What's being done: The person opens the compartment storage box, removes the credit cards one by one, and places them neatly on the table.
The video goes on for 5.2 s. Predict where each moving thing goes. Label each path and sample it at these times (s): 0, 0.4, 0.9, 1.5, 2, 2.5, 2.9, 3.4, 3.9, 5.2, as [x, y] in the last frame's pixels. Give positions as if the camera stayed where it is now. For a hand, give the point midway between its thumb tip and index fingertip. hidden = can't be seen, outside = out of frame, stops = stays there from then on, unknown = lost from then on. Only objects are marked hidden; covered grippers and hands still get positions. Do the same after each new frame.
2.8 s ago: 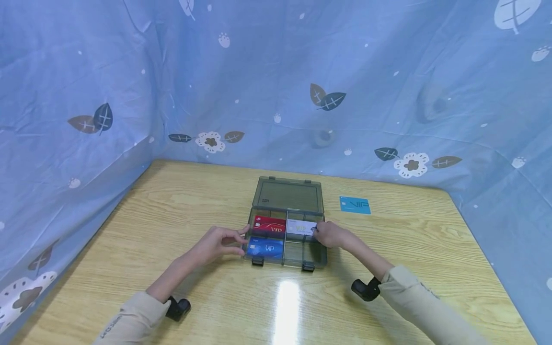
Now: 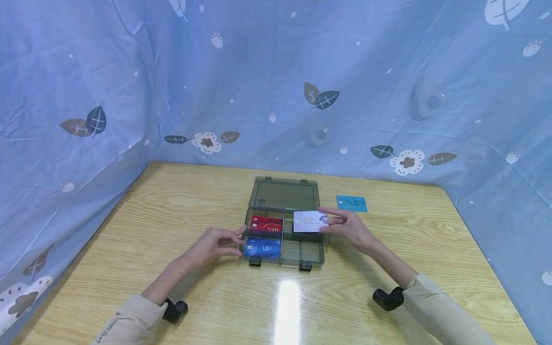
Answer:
white credit card: [310, 221] [317, 220] [327, 223] [340, 226] [354, 226] [361, 232] [364, 227] [361, 224] [359, 223] [357, 222]
right hand: [322, 221] [329, 221] [339, 223] [352, 226] [364, 228] [371, 232] [375, 228] [373, 223] [371, 224] [369, 223]

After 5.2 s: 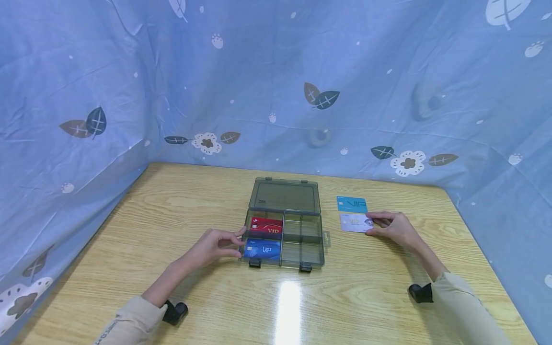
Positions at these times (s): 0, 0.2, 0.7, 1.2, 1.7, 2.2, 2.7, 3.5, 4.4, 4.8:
right hand: [369, 224] [369, 224] [367, 225] [368, 225] [369, 225] [369, 226] [370, 225] [380, 219] [355, 233] [335, 241]

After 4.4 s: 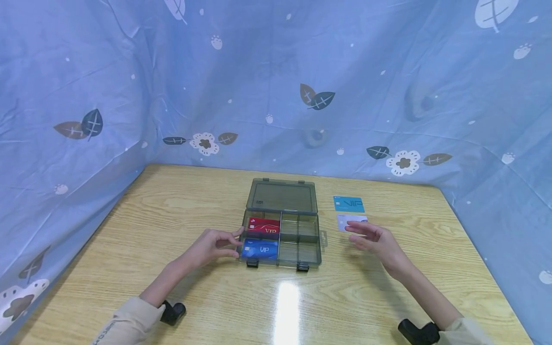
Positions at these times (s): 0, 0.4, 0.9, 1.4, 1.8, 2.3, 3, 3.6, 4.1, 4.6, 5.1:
right hand: [352, 232] [332, 240] [303, 244] [287, 242] [278, 242] [272, 248] [272, 251] [273, 254] [273, 244] [273, 247] [269, 240]

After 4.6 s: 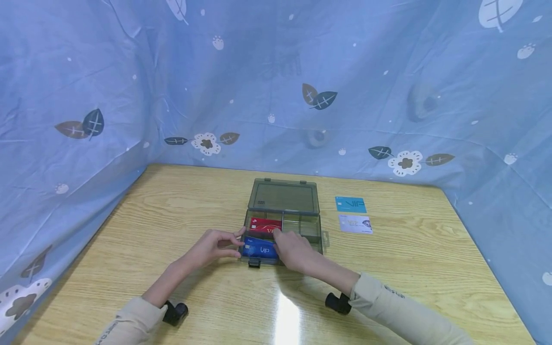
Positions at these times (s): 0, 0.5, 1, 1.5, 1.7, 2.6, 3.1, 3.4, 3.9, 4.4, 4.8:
dark blue VIP card: [260, 248] [259, 245] [262, 245] [267, 241] [270, 241] [287, 244] [298, 249] [308, 251] [321, 252] [338, 250] [349, 249]
right hand: [275, 247] [271, 240] [264, 246] [274, 240] [279, 242] [300, 246] [311, 250] [321, 251] [334, 252] [352, 254] [363, 253]

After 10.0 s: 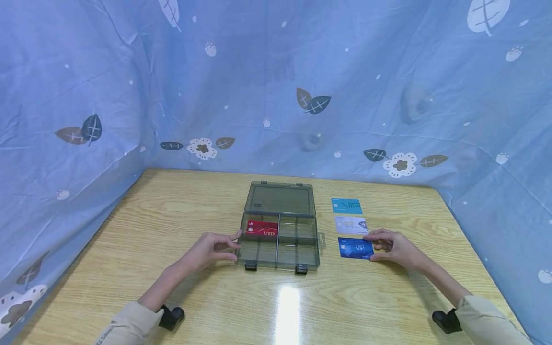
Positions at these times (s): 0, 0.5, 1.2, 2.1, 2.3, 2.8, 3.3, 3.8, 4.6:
right hand: [370, 250] [370, 246] [358, 237] [314, 237] [302, 235] [282, 228] [274, 226] [275, 233] unknown

